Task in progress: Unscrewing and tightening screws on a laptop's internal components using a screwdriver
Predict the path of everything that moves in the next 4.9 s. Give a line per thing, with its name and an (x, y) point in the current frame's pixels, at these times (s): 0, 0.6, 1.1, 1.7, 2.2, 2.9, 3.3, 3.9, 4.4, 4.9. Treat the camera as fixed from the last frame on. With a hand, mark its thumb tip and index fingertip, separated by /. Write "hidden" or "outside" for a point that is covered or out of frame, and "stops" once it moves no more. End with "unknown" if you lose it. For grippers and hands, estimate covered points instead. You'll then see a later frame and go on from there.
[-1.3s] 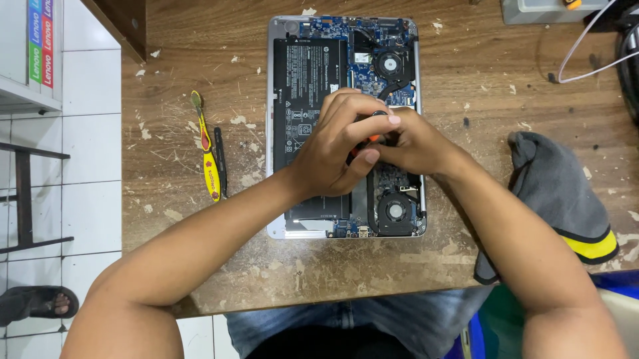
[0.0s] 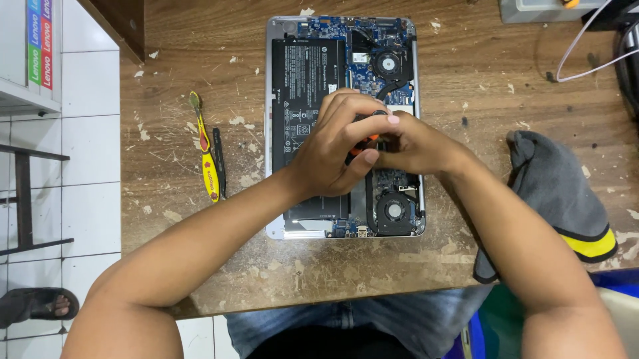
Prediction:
left hand: (372, 155)/(395, 120) (373, 157)/(397, 120) (373, 156)/(396, 119) (374, 156)/(396, 120) (364, 145)/(392, 121) (380, 150)/(392, 127) (366, 153)/(389, 126) (366, 147)/(392, 122) (366, 151)/(390, 126) (368, 152)/(391, 121)
right hand: (363, 159)/(349, 142) (360, 161)/(349, 146) (366, 153)/(355, 144) (361, 160)/(367, 153) (365, 167)/(357, 151) (357, 158)/(354, 143) (365, 154)/(359, 148) (363, 155)/(359, 148) (360, 156)/(356, 149) (361, 152)/(353, 149)

